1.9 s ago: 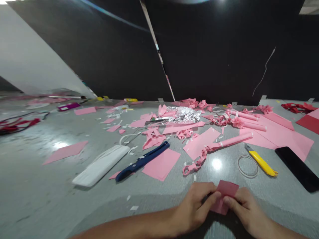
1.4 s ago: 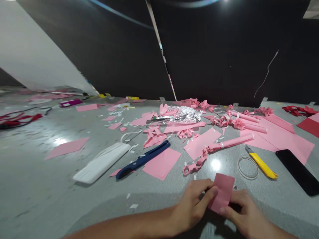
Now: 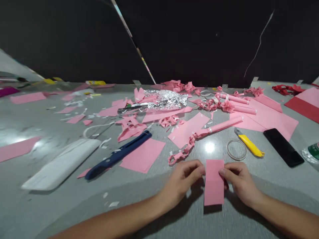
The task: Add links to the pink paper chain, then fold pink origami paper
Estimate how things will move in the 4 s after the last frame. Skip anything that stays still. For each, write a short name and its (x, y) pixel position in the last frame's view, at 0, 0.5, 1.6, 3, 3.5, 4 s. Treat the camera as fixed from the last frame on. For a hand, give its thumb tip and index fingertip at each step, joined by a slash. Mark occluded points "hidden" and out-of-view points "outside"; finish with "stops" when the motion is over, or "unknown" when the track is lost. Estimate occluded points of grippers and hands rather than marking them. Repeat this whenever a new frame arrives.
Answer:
small folded pink paper: (214, 182) (212, 176) (212, 169) (211, 175) (206, 174) (204, 179)
left hand: (206, 167)/(203, 182) (211, 173)/(205, 189) (209, 173)/(204, 187) (210, 172)/(207, 183) (200, 168)/(202, 174) (201, 167)/(201, 177)
right hand: (218, 169)/(221, 185) (214, 172)/(219, 189) (213, 172)/(219, 191) (216, 171)/(216, 177) (215, 171)/(217, 189) (214, 173)/(217, 191)

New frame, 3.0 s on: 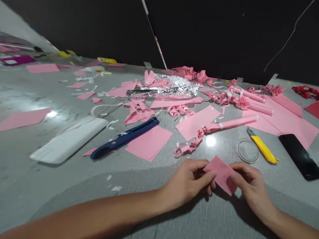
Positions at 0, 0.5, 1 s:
small folded pink paper: (221, 175) (216, 174) (213, 179)
left hand: (221, 174)/(215, 184) (211, 167)/(211, 172) (212, 166)/(210, 175)
right hand: (227, 172)/(225, 178) (226, 173)/(226, 191) (225, 174)/(226, 194)

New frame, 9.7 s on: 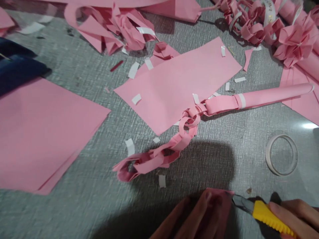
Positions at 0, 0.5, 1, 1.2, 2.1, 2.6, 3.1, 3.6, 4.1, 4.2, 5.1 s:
small folded pink paper: hidden hidden (218, 213) (219, 209) (218, 212) (212, 210) (212, 223) hidden (243, 212) (244, 212) (256, 224)
yellow utility knife: hidden hidden (303, 205) (284, 191) (292, 190) stops

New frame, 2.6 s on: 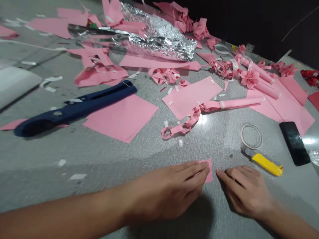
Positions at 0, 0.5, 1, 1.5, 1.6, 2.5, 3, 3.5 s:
small folded pink paper: (206, 171) (206, 173) (213, 168) (220, 150) (220, 151) (226, 154) (222, 155) (216, 169)
left hand: (196, 189)/(208, 180) (203, 188)/(207, 174) (217, 148)/(215, 156) (219, 148)/(213, 157) (218, 150)/(214, 158) (218, 154)/(204, 158) (212, 145)/(213, 144) (212, 156)/(216, 151)
right hand: (226, 180)/(217, 173) (241, 169)/(232, 169) (233, 167)/(223, 148) (228, 153)/(221, 155) (228, 154)/(220, 156) (227, 156)/(226, 166) (230, 152)/(225, 148) (221, 157)/(218, 156)

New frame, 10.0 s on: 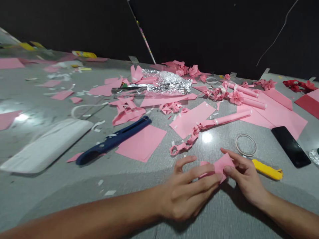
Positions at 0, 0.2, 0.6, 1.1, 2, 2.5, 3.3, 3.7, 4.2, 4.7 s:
small folded pink paper: (219, 167) (219, 167) (218, 166) (216, 160) (218, 165) (214, 186) (218, 175) stops
left hand: (211, 183)/(220, 189) (211, 183)/(220, 186) (210, 180)/(220, 187) (211, 169)/(216, 175) (217, 176)/(218, 178) (213, 177)/(217, 178) (215, 171)/(220, 172) (214, 170)/(220, 172) (214, 171)/(218, 178) (215, 173)/(215, 184)
right hand: (222, 168)/(217, 151) (225, 165)/(219, 148) (224, 164)/(219, 147) (223, 180)/(219, 175) (225, 178)/(217, 181) (222, 178)/(214, 177) (223, 171)/(217, 171) (223, 170)/(217, 170) (220, 170)/(216, 175) (218, 173)/(216, 177)

